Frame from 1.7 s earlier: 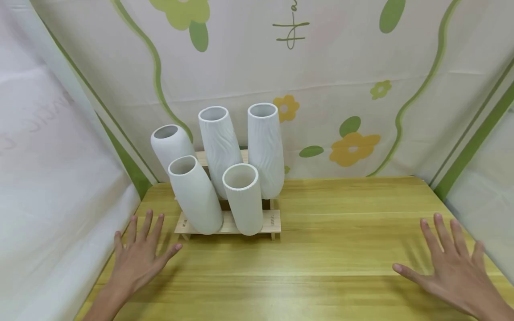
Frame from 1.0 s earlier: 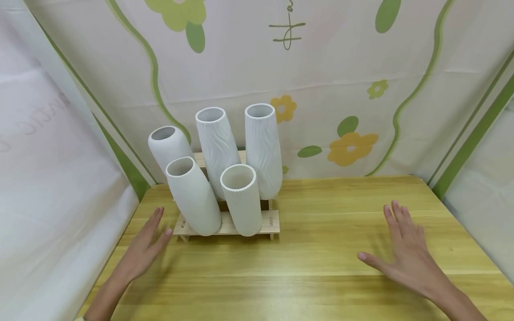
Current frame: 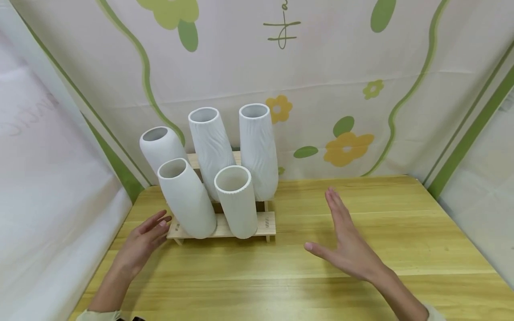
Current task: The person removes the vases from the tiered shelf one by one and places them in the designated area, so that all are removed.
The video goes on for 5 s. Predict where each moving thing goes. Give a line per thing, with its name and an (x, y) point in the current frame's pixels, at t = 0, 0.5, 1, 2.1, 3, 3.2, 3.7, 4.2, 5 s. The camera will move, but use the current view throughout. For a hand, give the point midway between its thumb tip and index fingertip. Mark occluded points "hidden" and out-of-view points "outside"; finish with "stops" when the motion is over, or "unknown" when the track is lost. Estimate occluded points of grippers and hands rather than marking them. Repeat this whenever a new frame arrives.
short ribbed cylindrical white vase: (237, 202) (237, 202) (237, 202) (237, 202) (237, 202) (237, 202) (238, 205) (245, 210) (263, 211)
left hand: (162, 217) (170, 222) stops
right hand: (318, 219) (287, 217) (265, 217) (244, 210) (238, 203) (238, 204) (241, 206) (248, 210) (266, 211)

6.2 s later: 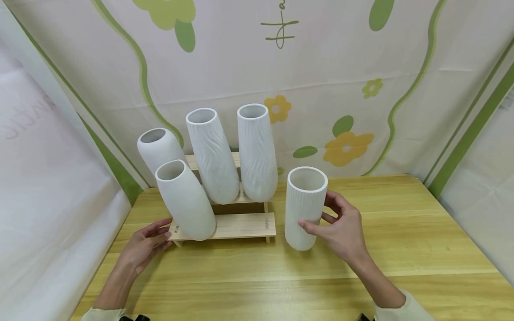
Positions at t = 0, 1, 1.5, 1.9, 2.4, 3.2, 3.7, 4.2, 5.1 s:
short ribbed cylindrical white vase: (304, 209) (304, 193) (300, 187) (296, 180) (296, 174) stops
right hand: (309, 208) (310, 191) (305, 185) (300, 178) (300, 171) (299, 167) stops

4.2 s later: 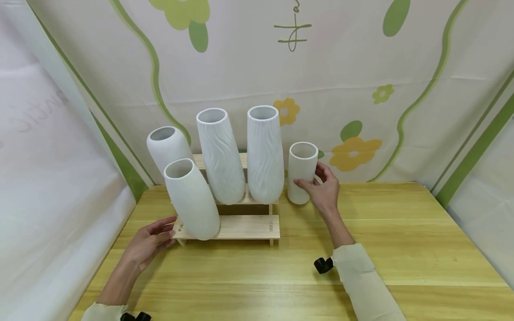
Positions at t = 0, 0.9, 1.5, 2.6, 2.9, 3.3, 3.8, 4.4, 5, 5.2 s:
right hand: (305, 171) (303, 171) (313, 162) (291, 170) (279, 174) (264, 180) (239, 188) (218, 198) (208, 202) (207, 203)

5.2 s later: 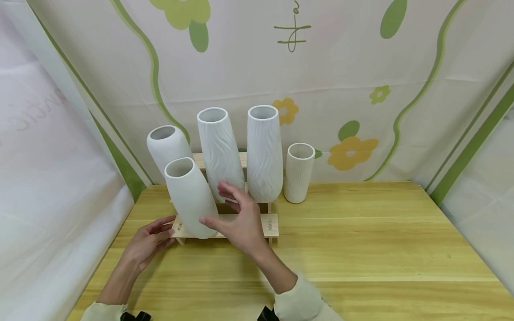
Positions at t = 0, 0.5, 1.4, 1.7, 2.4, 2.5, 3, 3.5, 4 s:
smooth tapered white vase: (192, 199) (192, 199) (192, 198) (191, 198) (191, 198) (192, 199) (192, 203) (189, 211) (196, 216)
right hand: (207, 202) (200, 202) (196, 204) (195, 205) (196, 207) (196, 207) (196, 210) (194, 219) (200, 225)

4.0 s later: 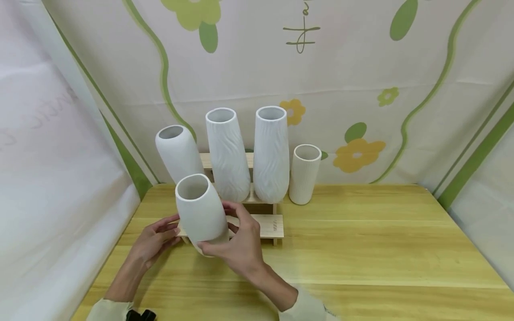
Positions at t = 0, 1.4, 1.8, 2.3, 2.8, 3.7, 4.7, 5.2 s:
smooth tapered white vase: (202, 216) (265, 211) (287, 207) (322, 194) (346, 186) (349, 171) (337, 162) (333, 165)
right hand: (206, 224) (267, 222) (291, 217) (324, 205) (347, 196) (352, 175) (340, 165) (337, 167)

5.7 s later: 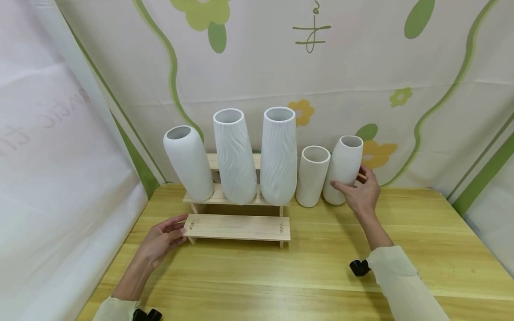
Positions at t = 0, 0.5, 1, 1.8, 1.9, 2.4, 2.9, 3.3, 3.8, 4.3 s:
right hand: (347, 173) (348, 173) (350, 176) (348, 179) (346, 178) (334, 176) (313, 174) (298, 173) (284, 170) (278, 169)

